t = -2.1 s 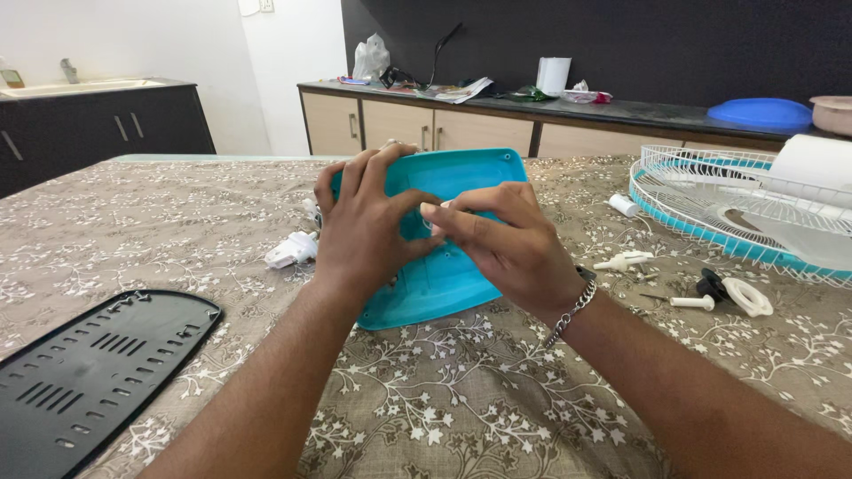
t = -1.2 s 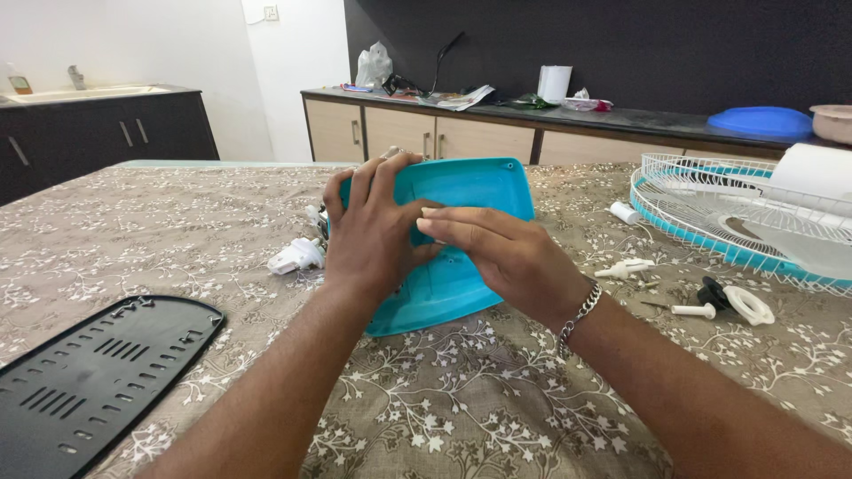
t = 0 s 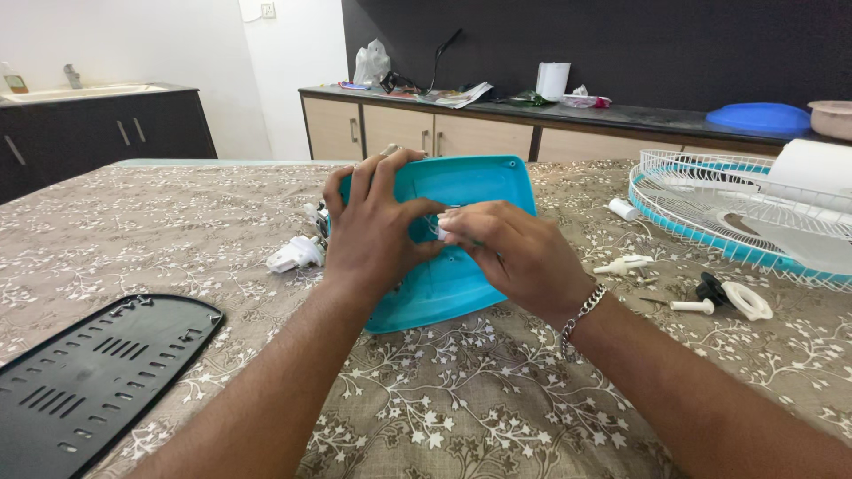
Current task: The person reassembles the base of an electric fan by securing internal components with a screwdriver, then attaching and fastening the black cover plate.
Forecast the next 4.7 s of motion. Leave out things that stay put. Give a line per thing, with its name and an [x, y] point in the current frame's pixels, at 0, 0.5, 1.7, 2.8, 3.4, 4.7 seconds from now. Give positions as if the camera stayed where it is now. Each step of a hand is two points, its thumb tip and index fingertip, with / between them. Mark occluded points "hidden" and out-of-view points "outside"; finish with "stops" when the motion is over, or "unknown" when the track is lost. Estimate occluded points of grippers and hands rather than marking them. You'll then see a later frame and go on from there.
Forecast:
green-handled screwdriver: [465, 222] [476, 228] [470, 211] [462, 215] [452, 218] [468, 300]
left hand: [443, 250]/[438, 220] [443, 252]/[439, 218] [440, 257]/[439, 219] [440, 257]/[438, 219] [440, 260]/[440, 221] [439, 253]/[440, 194]
right hand: [455, 248]/[454, 228] [453, 237]/[470, 215] [461, 224]/[465, 182] [450, 235]/[459, 197] [462, 229]/[472, 207] [457, 318]/[454, 296]

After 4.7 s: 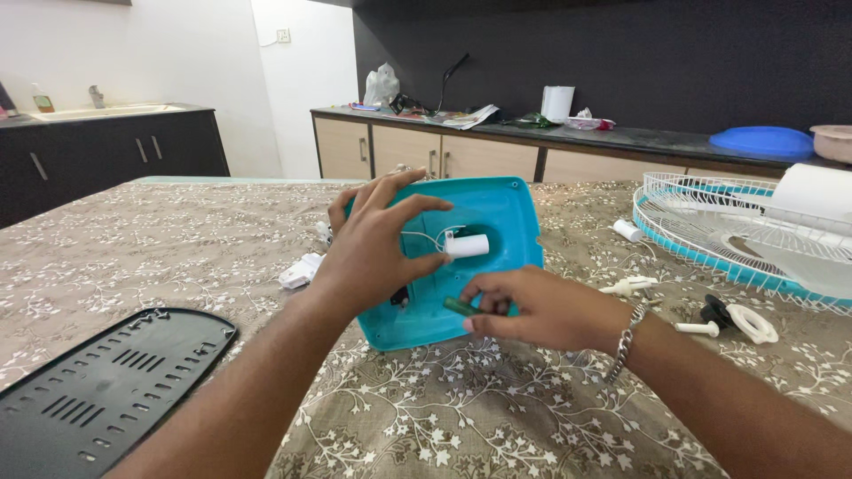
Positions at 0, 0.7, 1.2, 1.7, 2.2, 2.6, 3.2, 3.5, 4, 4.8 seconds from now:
green-handled screwdriver: [474, 311] [563, 351] [573, 367] stops
small metal screw: hidden hidden [207, 345] [375, 291] [421, 315] [435, 308] [425, 310] [425, 310] [415, 280] [401, 231]
left hand: [445, 265]/[445, 209] [205, 342]/[194, 342] [200, 349]/[189, 357] [358, 298]/[352, 299] [423, 328]/[409, 308] [431, 318]/[429, 303] [420, 319]/[412, 306] [422, 322]/[412, 286] [401, 239]/[390, 206] [390, 247]/[383, 223]
right hand: [463, 329]/[460, 307] [562, 371]/[578, 351] [522, 362]/[528, 339] [436, 280]/[414, 294] [433, 301]/[414, 303] [449, 295]/[437, 299] [439, 309]/[419, 301] [441, 313]/[426, 310] [447, 310]/[435, 308] [418, 232]/[414, 231]

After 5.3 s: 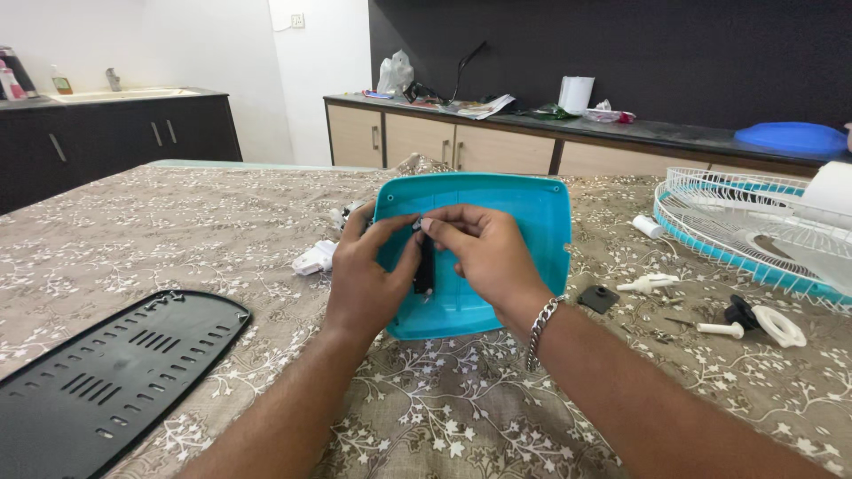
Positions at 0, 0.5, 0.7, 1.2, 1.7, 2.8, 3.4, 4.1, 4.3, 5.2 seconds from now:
green-handled screwdriver: hidden hidden hidden hidden [598, 371] [486, 190] [464, 217] [452, 237] [452, 236] [448, 228]
left hand: [416, 241]/[412, 214] [417, 241]/[413, 216] [419, 239]/[415, 213] [425, 239]/[422, 210] [435, 231]/[422, 216] [427, 230]/[414, 207] [423, 229]/[408, 204] [422, 231]/[411, 207] stops
right hand: [432, 225]/[425, 227] [428, 218]/[424, 222] [427, 219]/[428, 224] [433, 221]/[433, 227] [471, 287]/[480, 294] [469, 204]/[470, 187] [444, 226]/[452, 205] [435, 243]/[444, 222] [432, 243]/[444, 221] [425, 250]/[404, 229]

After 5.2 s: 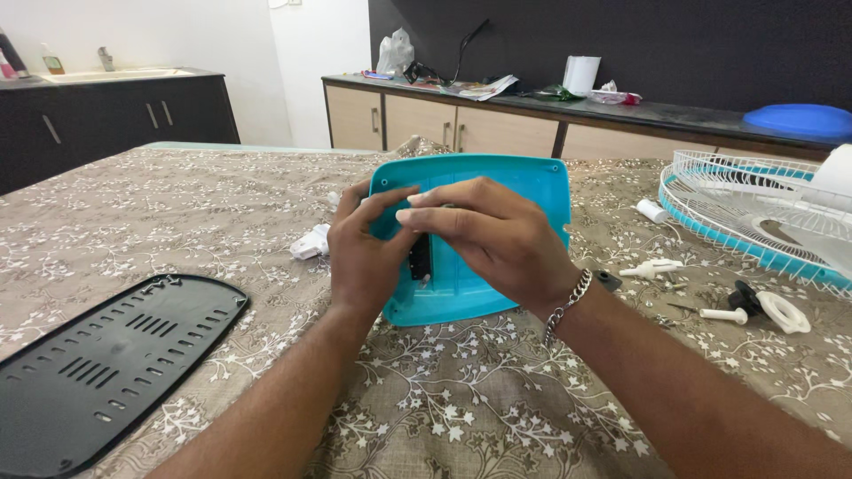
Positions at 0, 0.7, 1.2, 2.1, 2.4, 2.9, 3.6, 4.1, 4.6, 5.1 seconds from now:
green-handled screwdriver: [450, 208] hidden hidden hidden hidden [427, 207] hidden hidden [455, 182] [457, 281]
left hand: [420, 219]/[410, 188] [424, 212]/[409, 183] [426, 219]/[411, 193] [426, 229]/[415, 186] [429, 222]/[416, 196] [417, 215]/[411, 198] [417, 221]/[407, 184] [415, 220]/[403, 183] [445, 232]/[412, 184] [236, 272]/[226, 273]
right hand: [426, 232]/[404, 209] [432, 227]/[415, 200] [429, 229]/[412, 191] [428, 234]/[409, 204] [423, 233]/[402, 205] [440, 220]/[413, 185] [425, 236]/[396, 222] [425, 232]/[406, 221] [436, 200]/[452, 164] [441, 298]/[443, 283]

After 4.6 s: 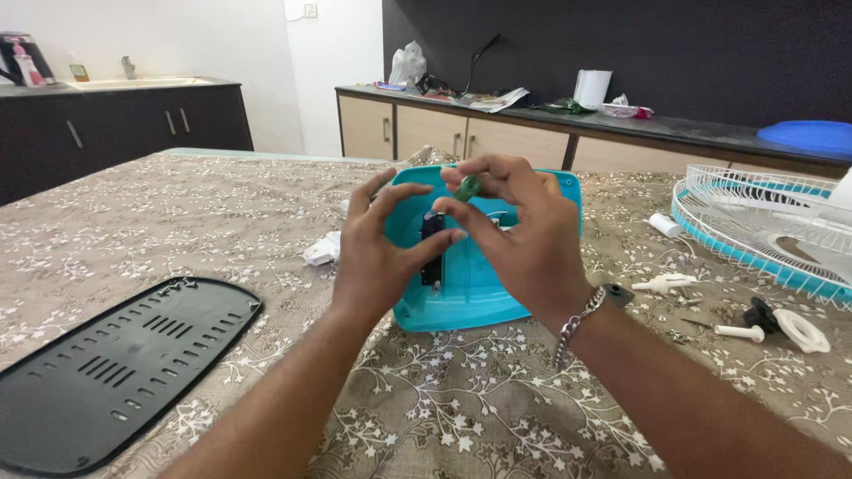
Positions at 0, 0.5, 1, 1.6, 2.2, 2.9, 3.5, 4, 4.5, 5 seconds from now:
green-handled screwdriver: [466, 190] [466, 287] [457, 329] [485, 285] [529, 281] [551, 281] [529, 308] [516, 290] [491, 262] [475, 276]
small metal screw: hidden hidden [249, 301] [345, 288] [478, 269] [475, 264] [452, 300] [461, 290] [445, 273] [434, 281]
left hand: [454, 239]/[422, 191] [249, 276]/[238, 277] [247, 307]/[243, 304] [287, 246]/[288, 260] [483, 277]/[475, 263] [442, 248]/[438, 236] [435, 309]/[372, 230] [442, 285]/[392, 208] [443, 290]/[414, 248] [439, 289]/[416, 246]
right hand: [446, 208]/[462, 172] [450, 304]/[452, 290] [443, 349]/[446, 331] [469, 297]/[467, 288] [485, 268]/[468, 284] [500, 277]/[482, 266] [479, 310]/[464, 306] [474, 301]/[467, 294] [457, 272]/[459, 267] [448, 277]/[451, 274]

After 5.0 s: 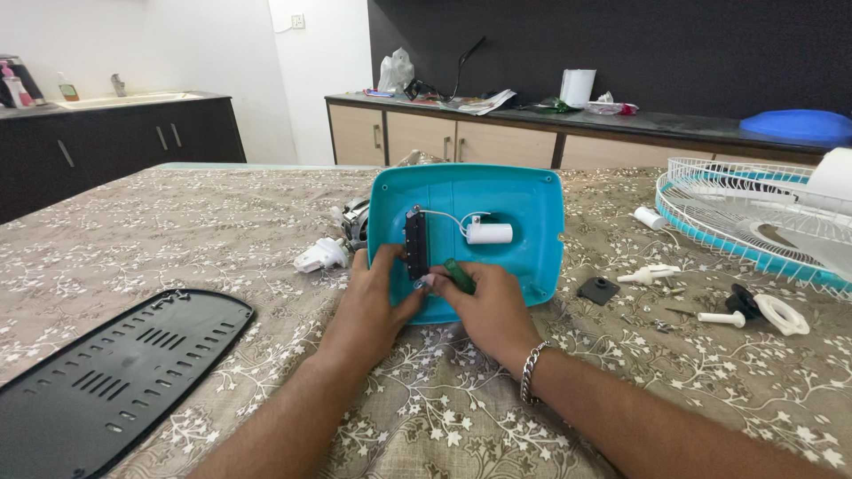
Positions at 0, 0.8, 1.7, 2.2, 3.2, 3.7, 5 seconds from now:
left hand: [424, 291]/[401, 250] [407, 287]/[402, 260] [420, 297]/[400, 256] [413, 296]/[398, 256] [423, 308]/[396, 235] [424, 302]/[421, 267] [431, 302]/[429, 277]
right hand: [432, 279]/[436, 276] [434, 280]/[434, 277] [438, 278]/[436, 271] [432, 295]/[427, 292] [436, 289]/[435, 287] stops

